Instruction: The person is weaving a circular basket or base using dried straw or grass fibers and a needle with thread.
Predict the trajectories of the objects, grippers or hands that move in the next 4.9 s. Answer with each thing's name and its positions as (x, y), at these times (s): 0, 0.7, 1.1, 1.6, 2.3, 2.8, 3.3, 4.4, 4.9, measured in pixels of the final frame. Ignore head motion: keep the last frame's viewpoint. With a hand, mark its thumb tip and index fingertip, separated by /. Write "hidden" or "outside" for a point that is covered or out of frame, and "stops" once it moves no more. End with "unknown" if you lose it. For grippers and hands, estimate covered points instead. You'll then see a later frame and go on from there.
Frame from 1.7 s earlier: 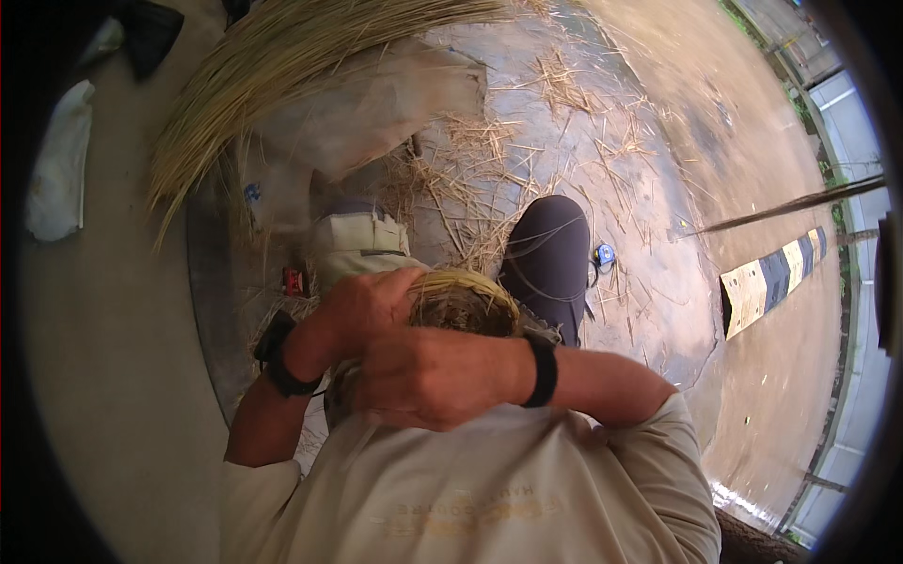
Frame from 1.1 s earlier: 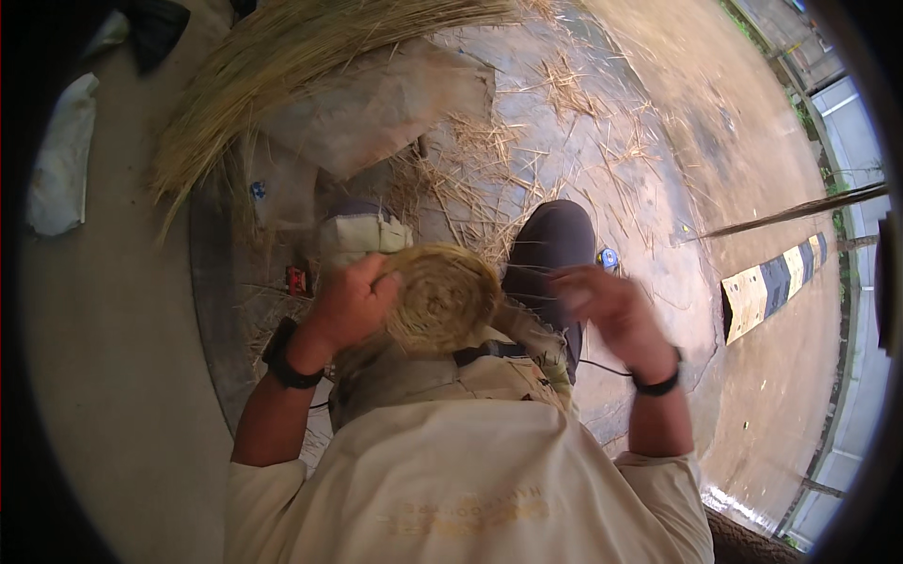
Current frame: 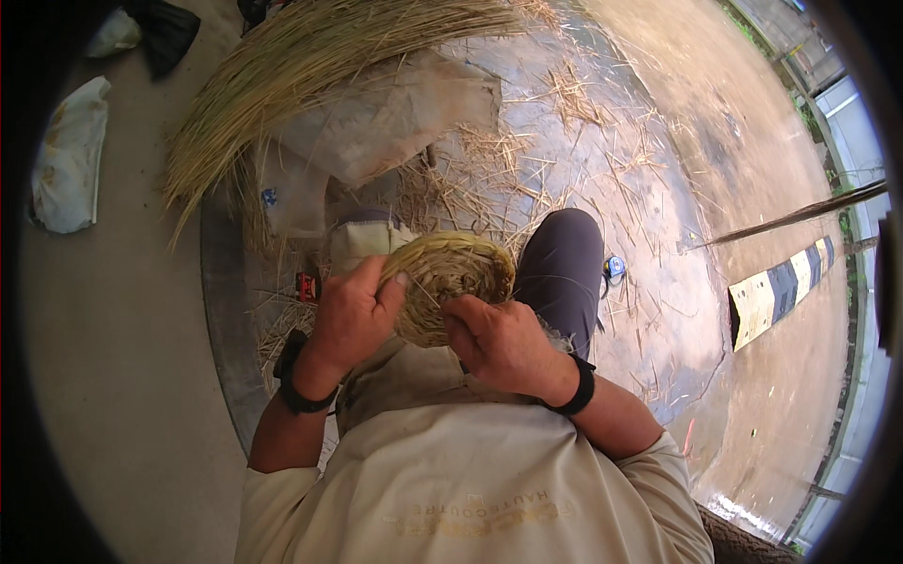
coiled straw basket: (447, 286) (454, 281) (450, 324) (454, 316) (243, 269) (219, 311) (420, 344) (422, 320) (435, 328)
metal needle with thread: (427, 293) (432, 301) (439, 282) (449, 255) hidden hidden (431, 289) (434, 223) (471, 237)
left hand: (402, 276)/(393, 271) (409, 291)/(402, 265) (422, 312)/(428, 293) (427, 309)/(433, 289) (211, 272)/(208, 256) (197, 310)/(193, 310) (377, 329)/(380, 306) (378, 301)/(394, 262) (406, 301)/(427, 273)
right hand: (449, 328)/(450, 317) (454, 333)/(456, 334) (452, 275)/(459, 265) (445, 253)/(447, 248) (765, 281)/(764, 292) (773, 346)/(777, 339) (456, 294)/(445, 287) (438, 259)/(426, 223) (502, 239)/(482, 265)

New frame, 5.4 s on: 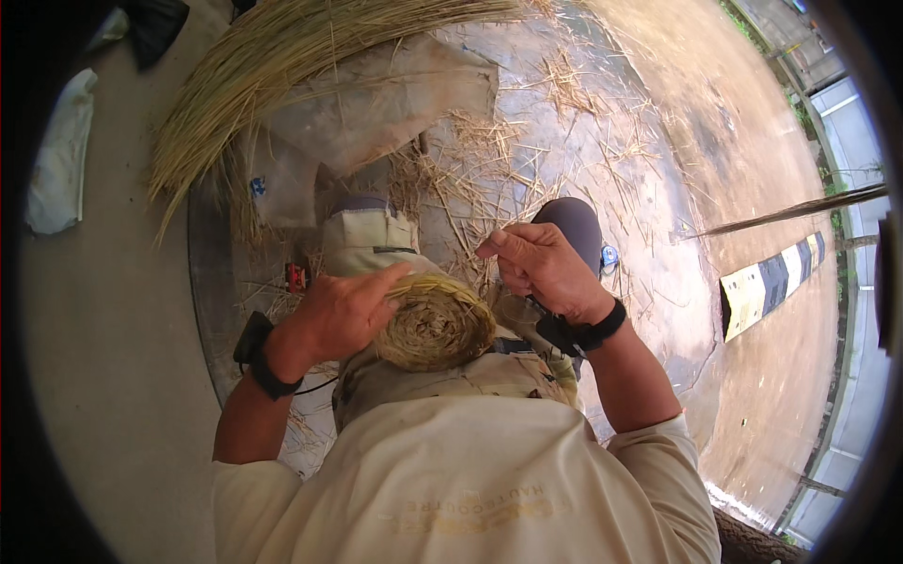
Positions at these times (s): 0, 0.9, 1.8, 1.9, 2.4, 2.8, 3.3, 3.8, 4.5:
coiled straw basket: (433, 323) (436, 313) (245, 253) (222, 254) (258, 235) (420, 265) (445, 272) (454, 265) (448, 326)
metal needle with thread: (487, 243) (368, 417) hidden hidden hidden (408, 271) (425, 289) (415, 280) (420, 250)
left hand: (387, 304)/(406, 266) (386, 302)/(397, 271) (213, 256)/(208, 268) (193, 259)/(190, 270) (221, 245)/(218, 254) (369, 259)/(366, 243) (390, 266)/(385, 253) (403, 274)/(396, 262) (425, 302)/(424, 287)
right hand: (494, 232)/(482, 257) (385, 415)/(382, 407) (779, 309)/(778, 297) (782, 335)/(780, 330) (762, 312)/(769, 294) (439, 309)/(436, 294) (446, 313)/(440, 301) (423, 287)/(426, 286) (435, 254)/(451, 262)

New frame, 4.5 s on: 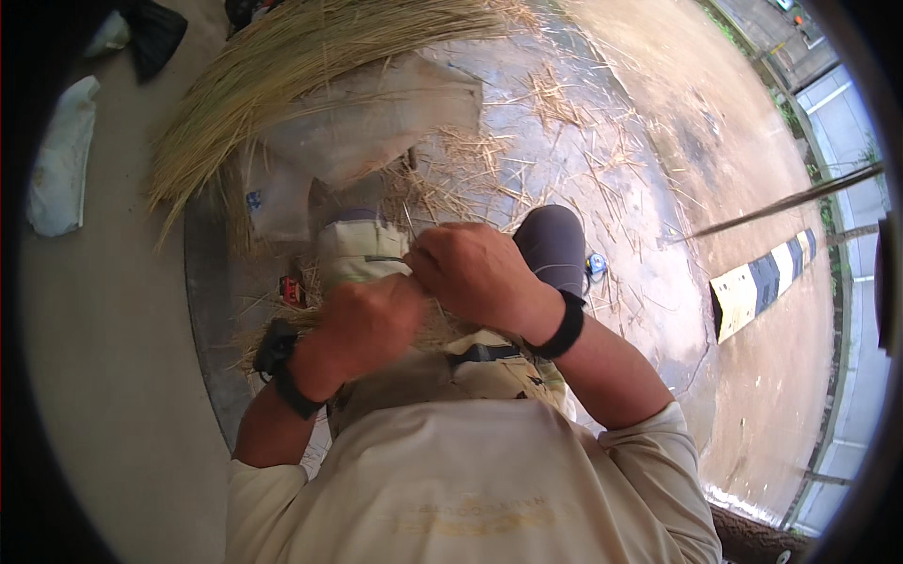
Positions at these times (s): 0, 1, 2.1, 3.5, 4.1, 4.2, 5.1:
coiled straw basket: (437, 327) (211, 278) (410, 333) (425, 332) (407, 320) (387, 304) (231, 267)
metal needle with thread: (409, 255) (685, 238) hidden hidden hidden hidden hidden
left hand: (415, 305)/(414, 291) (180, 272)/(180, 259) (368, 306)/(385, 268) (381, 309)/(389, 282) (367, 293)/(361, 292) (344, 282)/(338, 282) (198, 270)/(197, 279)
right hand: (423, 258)/(439, 266) (689, 244)/(689, 245) (476, 275)/(458, 224) (399, 244)/(378, 255) (468, 351)/(450, 333) (579, 255)/(557, 251) (760, 288)/(757, 276)

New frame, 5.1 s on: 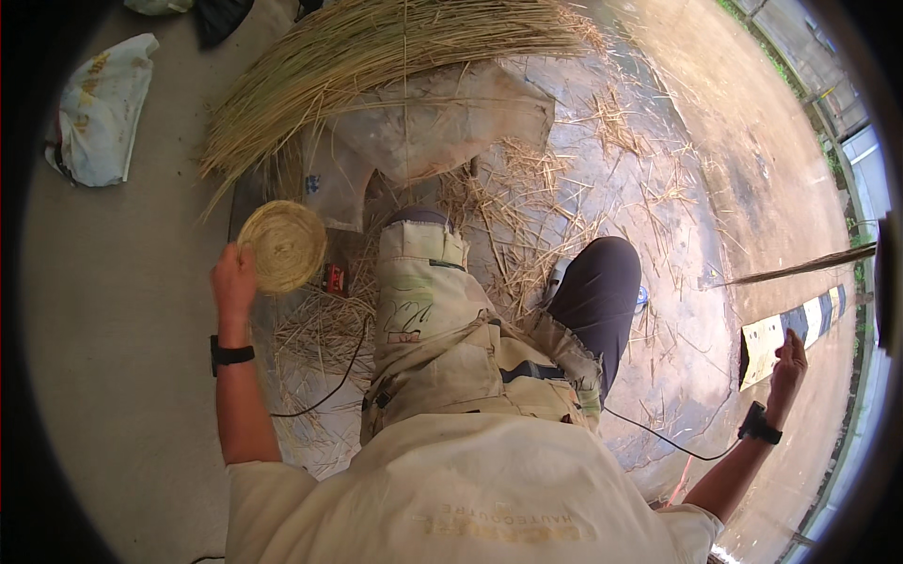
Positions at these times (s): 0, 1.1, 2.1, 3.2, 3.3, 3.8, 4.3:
coiled straw basket: (281, 247) (487, 286) (510, 325) (245, 284) (294, 279) (475, 339) (484, 336)
metal needle with thread: hidden (458, 303) hidden hidden hidden (505, 267) (578, 214)
left hand: (246, 244)/(243, 253) (439, 286)/(434, 275) (484, 314)/(486, 296) (218, 268)/(212, 269) (261, 264)/(256, 260) (447, 303)/(477, 273) (464, 299)/(481, 278)
right hand: (789, 341)/(788, 329) (471, 330)/(472, 323) (501, 250)/(502, 246) (790, 327)/(790, 326) (772, 321)/(772, 318) (514, 289)/(499, 290) (586, 214)/(562, 232)

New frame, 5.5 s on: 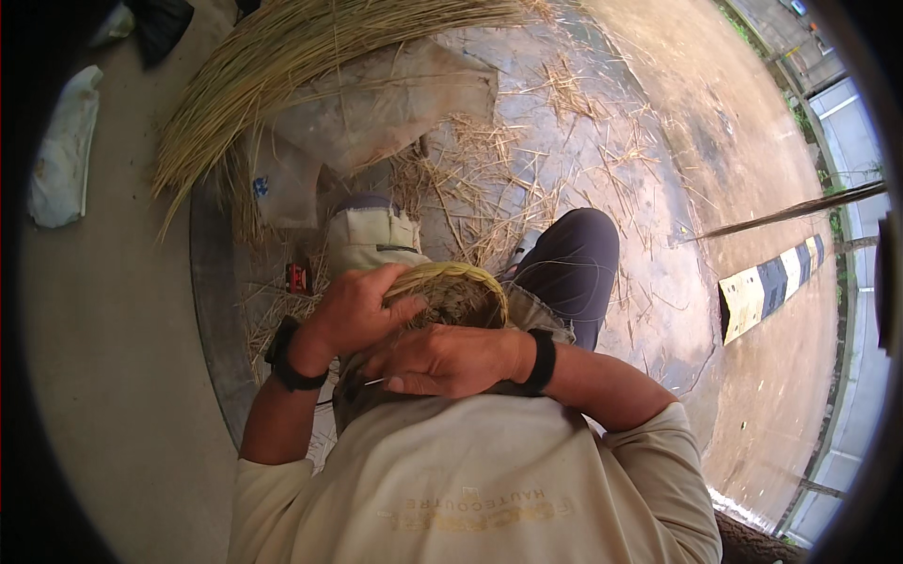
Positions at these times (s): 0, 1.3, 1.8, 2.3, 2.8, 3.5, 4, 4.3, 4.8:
coiled straw basket: (449, 302) (453, 304) (356, 243) (230, 226) (425, 265) (453, 267) (428, 278) (447, 312) (362, 264)
metal needle with thread: (374, 382) (387, 395) (700, 232) (594, 244) (410, 270) (409, 266) (376, 190) (419, 236) (668, 179)
left hand: (418, 299)/(415, 269) (423, 295)/(421, 271) (310, 234)/(302, 223) (197, 230)/(195, 242) (372, 256)/(365, 238) (396, 271)/(387, 253) (401, 279)/(398, 247) (422, 303)/(429, 272) (322, 254)/(323, 227)
right hand: (394, 390)/(373, 379) (404, 393)/(393, 386) (712, 234)/(706, 217) (781, 314)/(781, 303) (437, 304)/(436, 292) (419, 285)/(420, 277) (445, 292)/(458, 292) (432, 248)/(449, 243) (679, 199)/(618, 174)

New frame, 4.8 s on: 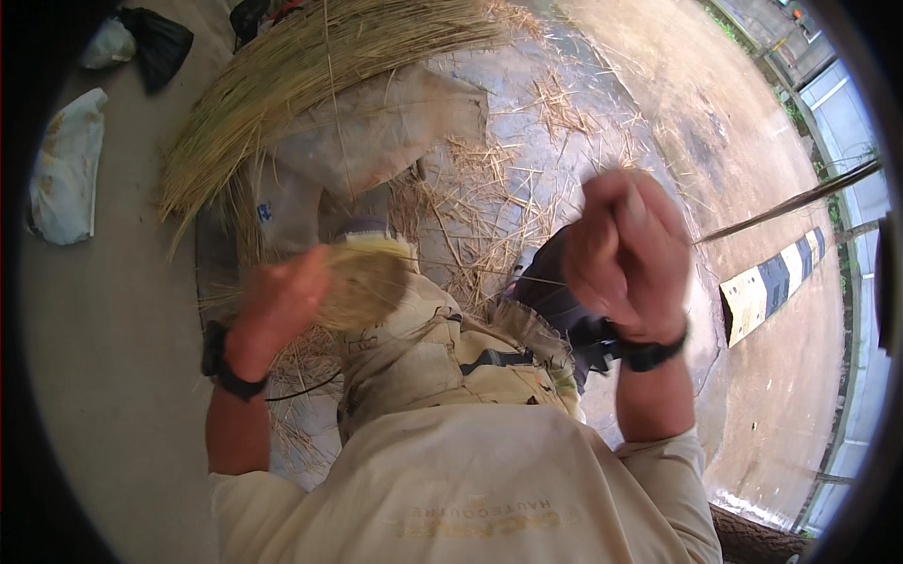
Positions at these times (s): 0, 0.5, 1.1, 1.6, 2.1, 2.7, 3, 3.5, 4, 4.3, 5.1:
coiled straw basket: (361, 285) (209, 308) (424, 338) (435, 335) (436, 338) (443, 344) (437, 321) (422, 319) (425, 297) (429, 298) (446, 293)
metal needle with thread: (631, 186) hidden hidden (524, 261) (443, 271) (389, 377) (360, 438) (385, 370) (410, 306) (409, 310) (408, 298)
left hand: (324, 275)/(323, 250) (183, 295)/(179, 292) (381, 309)/(406, 272) (409, 305)/(428, 273) (395, 315)/(407, 281) (405, 318)/(416, 291) (394, 314)/(404, 278) (382, 294)/(377, 289) (380, 286)/(376, 271) (386, 289)/(379, 277) (401, 303)/(394, 295)
right hand: (644, 204)/(583, 187) (775, 267)/(771, 269) (490, 269)/(468, 235) (533, 267)/(510, 284) (453, 291)/(478, 300) (456, 259)/(424, 260) (379, 423)/(359, 415) (521, 301)/(517, 296) (435, 333)/(430, 320) (425, 332)/(427, 326) (411, 298)/(410, 313)

